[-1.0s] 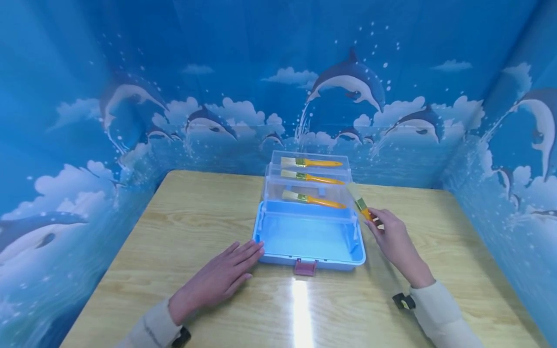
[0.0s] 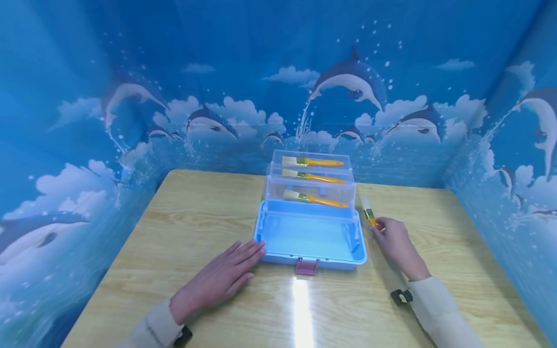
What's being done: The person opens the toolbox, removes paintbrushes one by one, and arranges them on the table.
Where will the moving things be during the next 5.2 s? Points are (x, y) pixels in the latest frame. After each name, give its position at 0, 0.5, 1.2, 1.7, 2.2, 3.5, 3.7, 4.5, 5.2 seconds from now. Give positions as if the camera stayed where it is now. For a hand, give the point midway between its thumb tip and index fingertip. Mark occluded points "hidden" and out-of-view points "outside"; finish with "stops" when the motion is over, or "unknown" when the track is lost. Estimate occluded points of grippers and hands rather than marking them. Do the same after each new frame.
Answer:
orange-handled paintbrush: (372, 220) (372, 223) (368, 222) (367, 223) (367, 223) (368, 226) (367, 225) (366, 232) (366, 232)
right hand: (374, 224) (372, 225) (368, 224) (367, 225) (366, 225) (367, 225) (366, 226) (366, 207) (324, 206)

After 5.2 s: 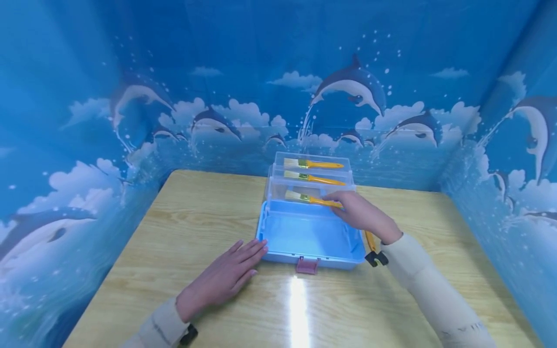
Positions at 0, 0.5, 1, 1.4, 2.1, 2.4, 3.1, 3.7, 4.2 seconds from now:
right hand: (325, 207) (315, 203) (314, 206) (316, 208) (318, 207) (317, 207) (313, 205) (315, 201) (317, 199)

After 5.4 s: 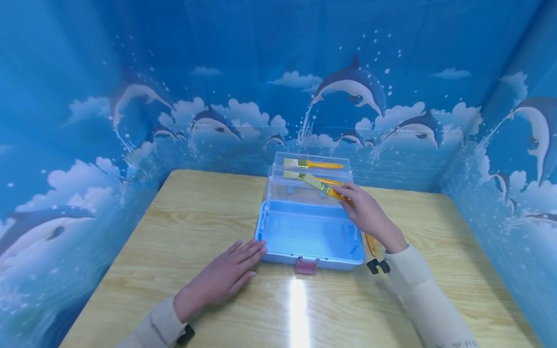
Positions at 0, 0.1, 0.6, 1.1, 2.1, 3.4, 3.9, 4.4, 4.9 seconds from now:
orange-handled paintbrush: (328, 189) (332, 190) (348, 192) (365, 195) (378, 205) (389, 212) (393, 219) (394, 222) (393, 226)
right hand: (334, 196) (336, 195) (349, 196) (367, 199) (379, 209) (390, 215) (394, 221) (396, 226) (394, 230)

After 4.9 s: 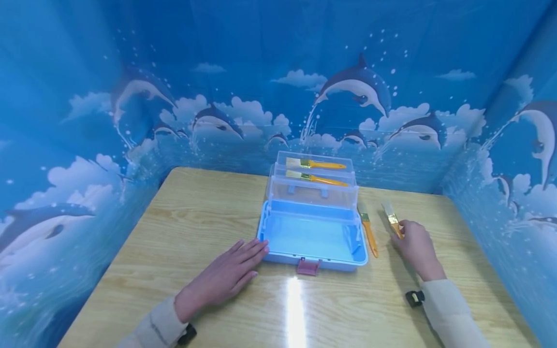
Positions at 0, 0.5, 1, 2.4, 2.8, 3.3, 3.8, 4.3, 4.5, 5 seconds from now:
orange-handled paintbrush: (396, 227) (394, 228) (390, 228) hidden hidden (394, 252) stops
right hand: (396, 232) (393, 237) (389, 235) (379, 210) unknown

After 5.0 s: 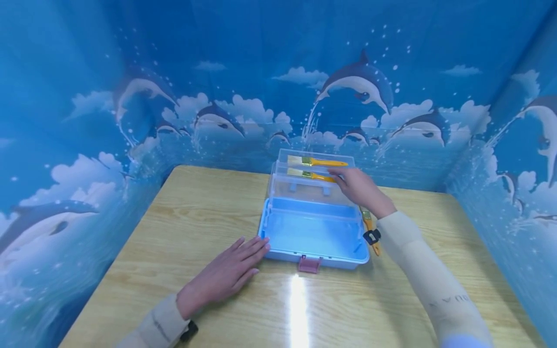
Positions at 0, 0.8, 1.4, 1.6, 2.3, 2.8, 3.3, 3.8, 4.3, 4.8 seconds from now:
orange-handled paintbrush: (318, 176) (318, 176) (318, 175) (319, 173) (320, 170) (321, 172) (322, 173) (325, 179) (332, 181) (340, 187)
right hand: (328, 177) (317, 177) (316, 177) (317, 175) (319, 172) (317, 174) (319, 176) (323, 182) (331, 186) (341, 192)

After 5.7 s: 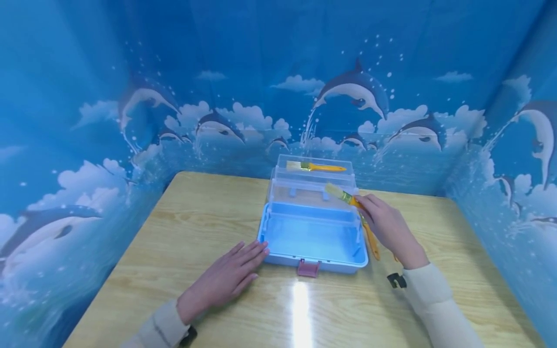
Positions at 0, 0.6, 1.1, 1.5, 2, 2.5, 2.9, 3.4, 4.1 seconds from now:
orange-handled paintbrush: (352, 201) (359, 209) (365, 214) (370, 216) (378, 216) (386, 217) (394, 219) (405, 222) (413, 231)
right hand: (355, 206) (361, 212) (366, 218) (373, 220) (380, 220) (386, 220) (394, 222) (406, 226) (413, 234)

